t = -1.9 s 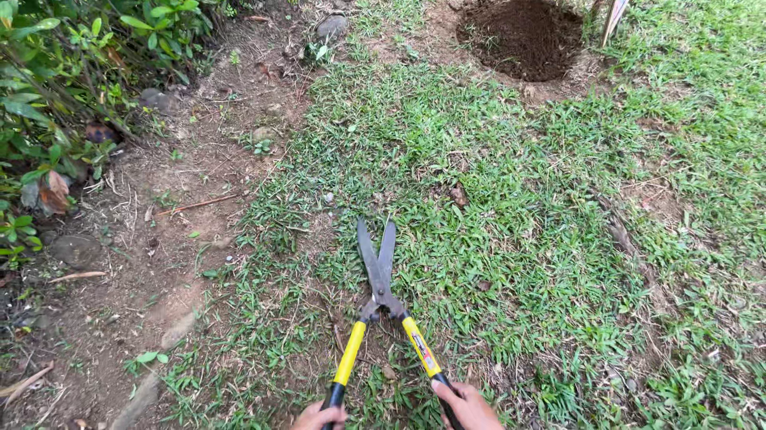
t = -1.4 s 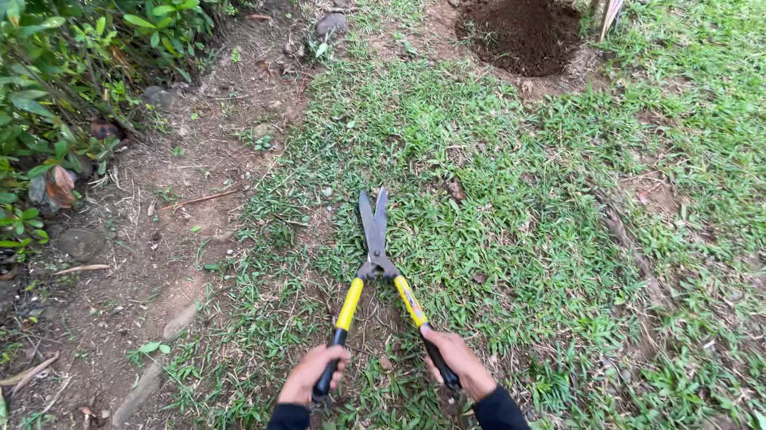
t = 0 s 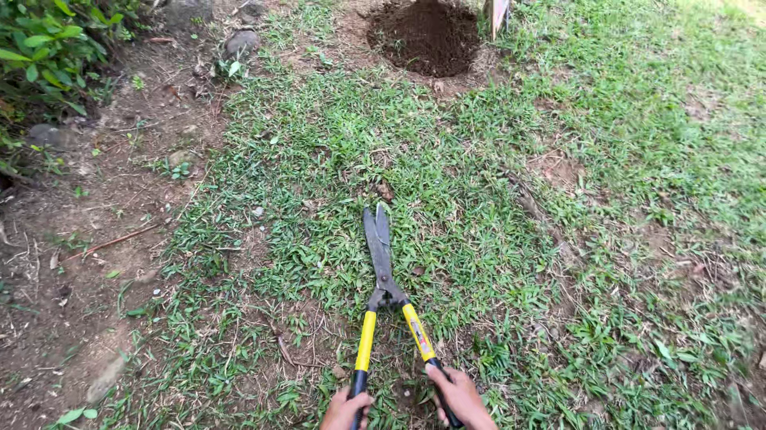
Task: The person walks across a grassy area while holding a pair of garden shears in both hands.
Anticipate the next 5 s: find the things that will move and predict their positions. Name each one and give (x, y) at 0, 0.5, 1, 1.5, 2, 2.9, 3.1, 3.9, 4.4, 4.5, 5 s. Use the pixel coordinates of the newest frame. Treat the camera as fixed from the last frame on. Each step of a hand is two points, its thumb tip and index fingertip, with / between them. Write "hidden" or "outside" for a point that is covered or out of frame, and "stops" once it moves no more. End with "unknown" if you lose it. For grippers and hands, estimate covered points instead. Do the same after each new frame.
yellow-handled garden shears: (385, 294) (377, 280) (372, 289) (375, 288) (351, 277) (354, 295) (346, 321) (311, 338) (319, 324) (323, 328) (356, 311)
left hand: (373, 397)/(367, 395) (378, 383)/(377, 387) (370, 395)/(364, 399) (371, 393)/(366, 394) (376, 381)/(371, 385) (343, 398)/(340, 399) outside outside outside outside (373, 421)/(370, 426)
right hand: (429, 365)/(431, 379) (423, 350)/(429, 366) (428, 354)/(431, 372) (431, 353)/(440, 368) (407, 344)/(411, 360) (400, 359)/(404, 375) (413, 377)/(421, 388) (371, 399)/(377, 415) (360, 393)/(368, 409) (365, 398)/(373, 412) (404, 382)/(412, 402)

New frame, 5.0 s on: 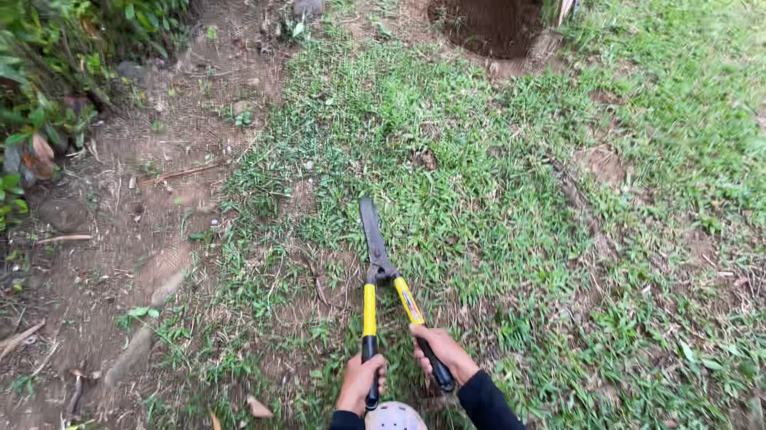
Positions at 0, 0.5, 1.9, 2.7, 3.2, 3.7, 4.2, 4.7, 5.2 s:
yellow-handled garden shears: (381, 268) (385, 278) (419, 274) (422, 271) (432, 259) (459, 236) (462, 234) (472, 216) (458, 230)
left hand: (382, 369)/(379, 374) (370, 375)/(364, 374) (393, 365)/(385, 366) (376, 361)/(371, 358) (399, 343)/(392, 343) (425, 317)/(419, 318) (430, 318)/(423, 314) (446, 290)/(438, 293) (405, 291)/(399, 290)
right hand: (417, 335)/(422, 354) (417, 347)/(421, 364) (438, 347)/(437, 365) (438, 344)/(438, 363) (449, 331)/(446, 348) (473, 301)/(468, 319) (484, 298)/(481, 316) (491, 276)/(487, 293) (473, 294)/(469, 312)

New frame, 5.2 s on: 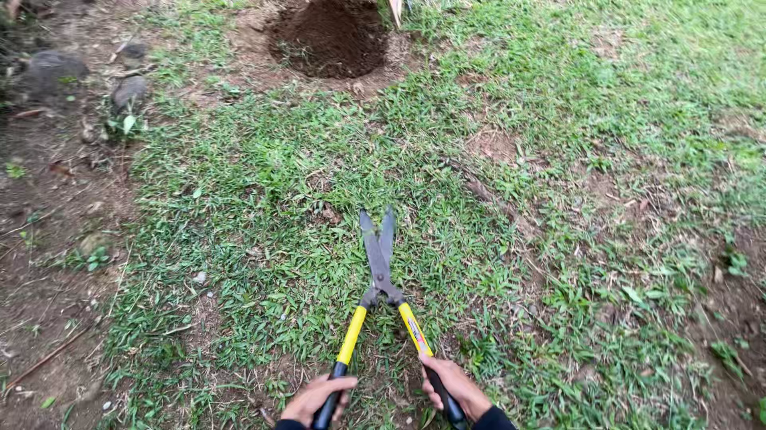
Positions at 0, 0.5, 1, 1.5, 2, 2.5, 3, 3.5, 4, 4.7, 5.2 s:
yellow-handled garden shears: (382, 290) (353, 282) (396, 317) (404, 330) (390, 304) (424, 344) (442, 328) (447, 340) (444, 329) (429, 313) (504, 335)
left hand: (352, 387)/(347, 385) (333, 378)/(334, 382) (348, 411)/(339, 411) outside/(380, 429) (379, 397)/(372, 400) outside/(379, 429) (381, 412)/(373, 404) (396, 425)/(386, 422) (410, 415)/(404, 413) (399, 403)/(392, 404) (446, 409)/(436, 404)
right hand: (422, 356)/(426, 377) (401, 348)/(403, 367) (430, 408)/(436, 427) (424, 415)/outside (419, 375)/(418, 395) outside (465, 414)/outside outside (464, 416)/outside (453, 392)/(452, 416) (510, 420)/outside

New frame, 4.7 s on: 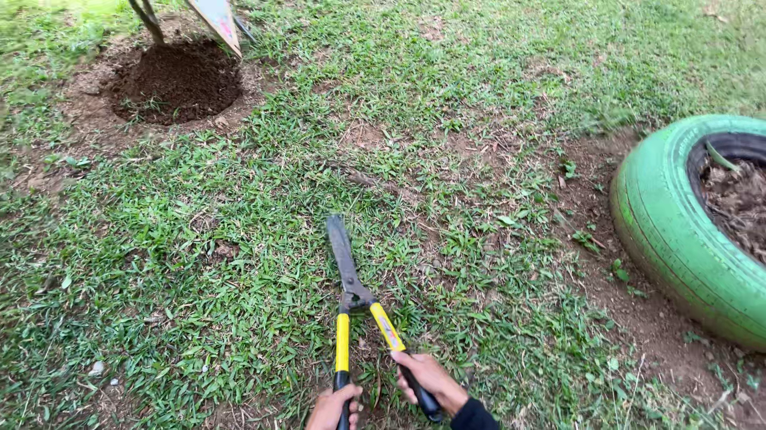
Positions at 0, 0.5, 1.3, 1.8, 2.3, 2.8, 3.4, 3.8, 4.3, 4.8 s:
yellow-handled garden shears: (354, 295) (423, 285) (397, 281) (355, 281) (344, 273) (319, 265) (296, 287) (305, 277) (311, 291) (269, 291)
left hand: (358, 388)/(352, 394) (398, 371)/(389, 371) (386, 368)/(377, 370) (340, 371)/(335, 377) (342, 366)/(338, 367) (320, 351)/(315, 354) (319, 374)/(316, 381) (304, 370)/(297, 372) (307, 387)/(303, 391) (234, 394)/(226, 405)
right hand: (396, 352)/(403, 373) (452, 353)/(451, 372) (431, 345)/(433, 365) (401, 335)/(407, 354) (381, 325)/(389, 342) (354, 309)/(361, 328) (346, 332)/(354, 349) (356, 318)/(362, 337) (366, 337)/(372, 355) (341, 336)/(348, 350)

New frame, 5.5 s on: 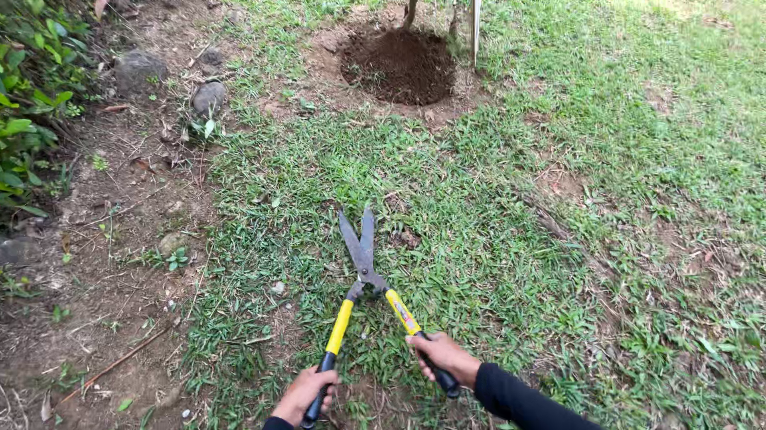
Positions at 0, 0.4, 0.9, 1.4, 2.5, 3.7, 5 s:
yellow-handled garden shears: (367, 282) (363, 316) (366, 302) (357, 271) (348, 283) (380, 297) (351, 288)
left hand: (337, 381)/(332, 379) (334, 393)/(332, 393) (333, 401)/(332, 395) (334, 364)/(330, 364) (328, 377)/(322, 377) (331, 391)/(326, 387) (322, 385)/(318, 385)
right hand: (408, 339)/(419, 353) (395, 385)/(405, 401) (393, 378)/(401, 394) (392, 333)/(395, 349) (377, 347)/(382, 364) (402, 370)/(404, 380) (379, 359)/(382, 369)

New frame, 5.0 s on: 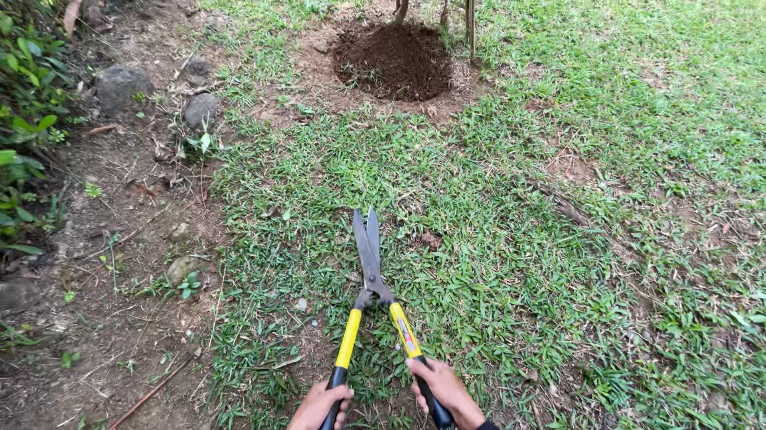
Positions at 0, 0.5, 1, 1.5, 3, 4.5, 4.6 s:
yellow-handled garden shears: (373, 290) (370, 320) (361, 328) (360, 315) (347, 288) (313, 306) (305, 303)
left hand: (350, 393)/(346, 392) (360, 400)/(356, 398) (359, 402)/(355, 401) (355, 401)/(351, 403) (326, 386)/(322, 389) (307, 414)/(304, 413) (312, 403)/(307, 408)
right hand: (411, 362)/(414, 373) (427, 393)/(434, 403) (392, 398)/(400, 408) (409, 387)/(414, 395) (393, 348)/(399, 366) (374, 357)/(386, 370) (353, 360)/(361, 369)

